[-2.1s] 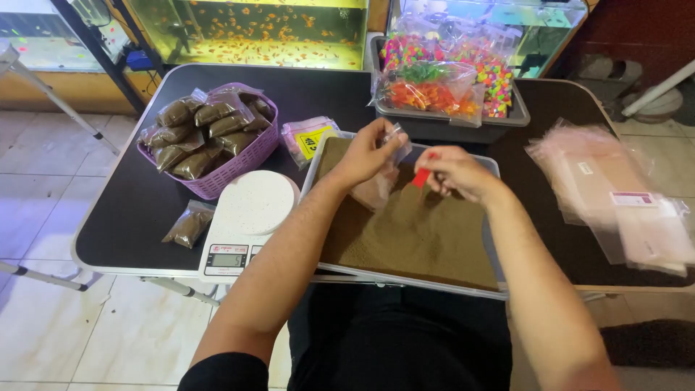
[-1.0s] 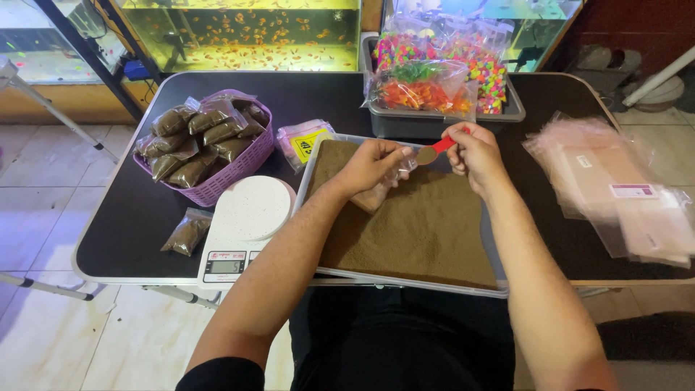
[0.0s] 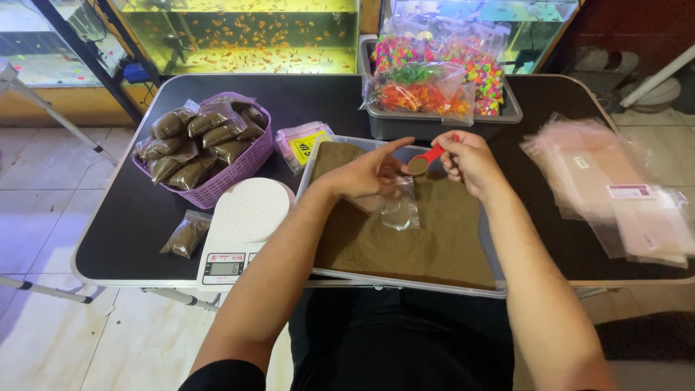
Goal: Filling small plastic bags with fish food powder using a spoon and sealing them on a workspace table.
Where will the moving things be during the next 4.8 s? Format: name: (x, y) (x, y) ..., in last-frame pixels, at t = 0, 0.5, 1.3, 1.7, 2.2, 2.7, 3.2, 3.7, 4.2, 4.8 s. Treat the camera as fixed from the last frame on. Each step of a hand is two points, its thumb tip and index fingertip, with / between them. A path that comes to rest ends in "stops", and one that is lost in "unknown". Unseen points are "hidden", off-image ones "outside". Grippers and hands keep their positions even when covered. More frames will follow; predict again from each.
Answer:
red plastic spoon: (430, 157) (431, 159) (434, 155) (437, 147) (438, 146) (440, 144) (438, 144) (432, 151) (422, 142) (420, 149)
small clear plastic bag: (399, 202) (389, 199) (385, 171) (380, 173) (387, 176) (396, 176) (390, 172) (396, 173) (401, 170) (399, 164)
left hand: (395, 197)/(411, 140) (396, 187)/(398, 177) (395, 153)/(394, 158) (392, 153)/(392, 158) (396, 155)/(397, 165) (403, 151)/(406, 159) (406, 164)/(403, 161) (410, 159)/(408, 158) (417, 175)/(420, 145) (408, 148)/(410, 160)
right hand: (440, 138)/(437, 141) (439, 141)/(436, 143) (444, 137)/(441, 139) (452, 129)/(445, 131) (453, 126)/(447, 130) (456, 125)/(449, 127) (455, 125)/(446, 127) (443, 130)/(437, 133) (434, 127)/(431, 132) (428, 138)/(422, 146)

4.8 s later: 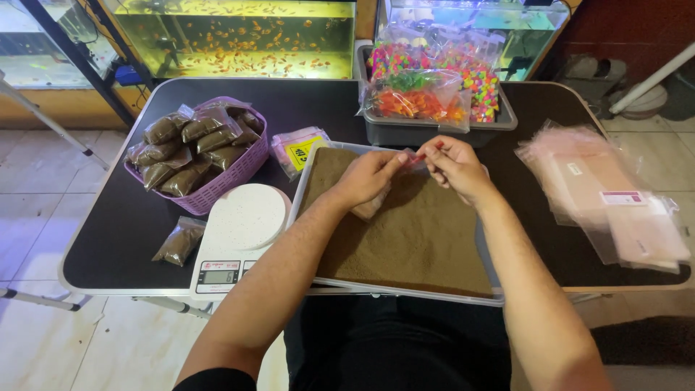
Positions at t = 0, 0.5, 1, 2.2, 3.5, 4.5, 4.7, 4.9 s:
red plastic spoon: (418, 156) (443, 142) (403, 210) (436, 155) (404, 196) (440, 158) (439, 160) (432, 159)
small clear plastic bag: (397, 172) (396, 169) (383, 167) (403, 180) (378, 157) (403, 186) (403, 187) (411, 190)
left hand: (407, 156)/(408, 167) (400, 153)/(406, 164) (388, 144)/(389, 156) (409, 169)/(411, 170) (385, 138)/(380, 144) (409, 175)/(412, 179) (411, 174)/(412, 178) (414, 171)/(413, 176)
right hand: (427, 146)/(420, 154) (471, 121)/(457, 127) (400, 193)/(398, 201) (455, 134)/(445, 137) (411, 177)/(405, 185) (457, 136)/(446, 139) (455, 137)/(445, 141) (443, 139)/(432, 144)

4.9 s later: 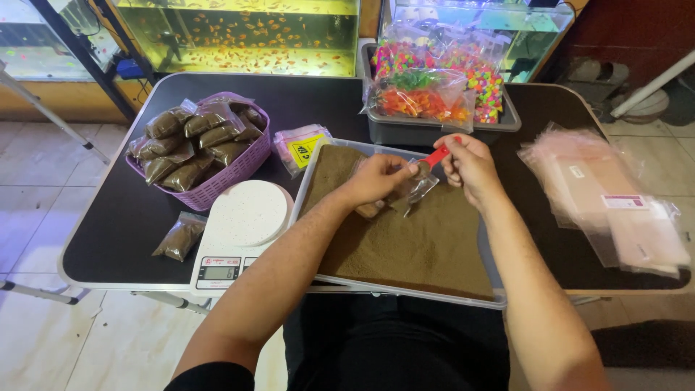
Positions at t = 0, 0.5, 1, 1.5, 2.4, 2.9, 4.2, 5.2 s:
red plastic spoon: (435, 157) (428, 151) (441, 167) (408, 212) (449, 152) (443, 157) (426, 153) (393, 227)
small clear plastic bag: (414, 189) (416, 179) (395, 163) (386, 161) (407, 182) (408, 180) (408, 169) (385, 151)
left hand: (417, 169)/(417, 174) (405, 173)/(418, 167) (403, 147)/(399, 151) (391, 138)/(397, 150) (412, 168)/(417, 169) (416, 166)/(419, 167) (417, 151)/(425, 155) (393, 127)/(391, 131)
right hand: (447, 138)/(436, 142) (449, 131)/(436, 136) (457, 141)/(448, 145) (404, 193)/(405, 202) (470, 132)/(459, 134) (462, 135)/(451, 138) (449, 134)/(437, 139) (386, 212)/(387, 224)

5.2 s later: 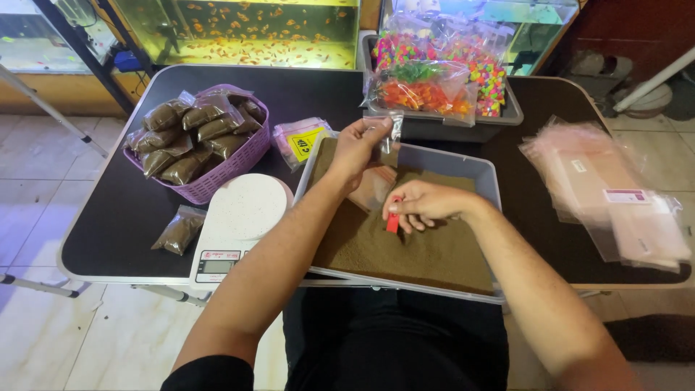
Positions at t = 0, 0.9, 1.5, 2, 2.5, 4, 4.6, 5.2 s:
red plastic spoon: (393, 222) (447, 128) (449, 137) (445, 142) (438, 141) (426, 135) (427, 181) (393, 200)
small clear plastic bag: (386, 144) (397, 160) (401, 166) (403, 169) (408, 178) (409, 168) (390, 152) (385, 151)
left hand: (394, 120)/(392, 124) (413, 146)/(416, 150) (413, 151)/(415, 157) (413, 157)/(416, 167) (416, 163)/(415, 173) (389, 117)/(420, 145) (403, 131)/(400, 134) (391, 127)/(388, 135)
right hand: (386, 206)/(387, 218) (464, 102)/(460, 105) (469, 116)/(457, 118) (464, 121)/(452, 124) (457, 121)/(446, 123) (446, 118)/(436, 122) (429, 151)/(425, 158) (391, 181)/(382, 187)

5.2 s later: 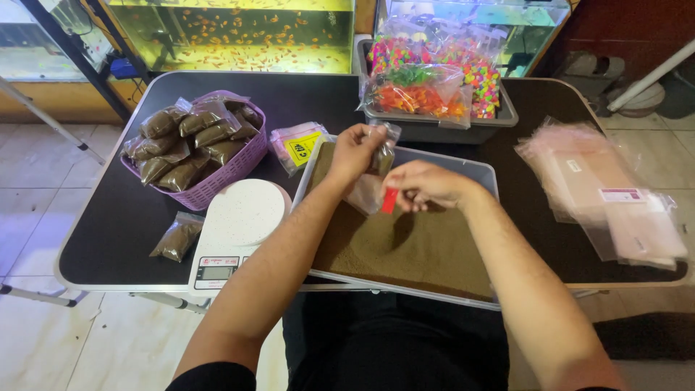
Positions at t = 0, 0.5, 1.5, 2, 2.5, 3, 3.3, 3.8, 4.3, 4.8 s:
red plastic spoon: (390, 202) (446, 143) (436, 144) (422, 142) (427, 147) (404, 201) (375, 218) (432, 156) (442, 144) (437, 145)
small clear plastic bag: (381, 153) (399, 174) (417, 170) (407, 172) (408, 172) (380, 150) (381, 149) (393, 169) (402, 176) (416, 171)
left hand: (387, 130)/(384, 138) (409, 158)/(409, 166) (412, 199)/(420, 147) (409, 191)/(416, 166) (409, 152)/(414, 160) (382, 127)/(377, 132) (380, 122)/(390, 131) (401, 150)/(399, 151) (415, 158)/(416, 160) (426, 184)/(425, 149)
right hand: (387, 183)/(379, 189) (464, 120)/(454, 124) (452, 121)/(439, 125) (447, 119)/(432, 126) (449, 122)/(435, 128) (406, 177)/(404, 187) (374, 202)/(369, 211) (449, 130)/(437, 134) (465, 124)/(453, 126) (460, 124)/(447, 125)

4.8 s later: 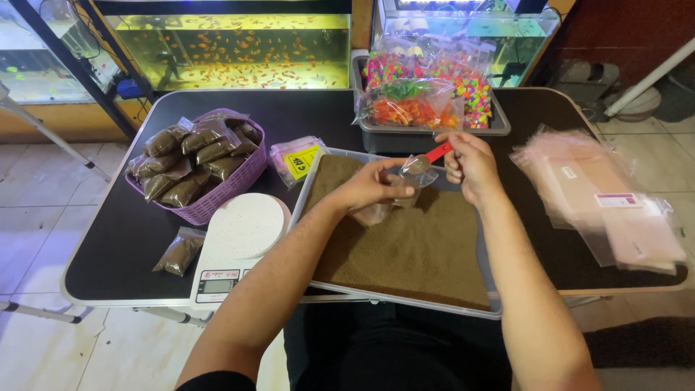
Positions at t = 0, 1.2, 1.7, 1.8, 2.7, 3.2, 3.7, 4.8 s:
red plastic spoon: (431, 156) (421, 153) (422, 158) (425, 153) (392, 210) (443, 149) (440, 150) (428, 157)
small clear plastic bag: (410, 182) (404, 176) (405, 180) (405, 180) (380, 159) (392, 174) (396, 181) (406, 183)
left hand: (420, 194)/(419, 161) (410, 198)/(414, 171) (413, 186)/(415, 169) (414, 180)/(415, 168) (365, 129)/(385, 142) (391, 138)/(399, 155) (401, 146)/(404, 168) (406, 167)/(414, 165)
right hand: (453, 136)/(440, 136) (443, 133)/(432, 136) (447, 134)/(434, 140) (450, 130)/(437, 137) (391, 190)/(384, 198) (465, 127)/(454, 132) (463, 129)/(452, 133) (446, 137)/(433, 138)

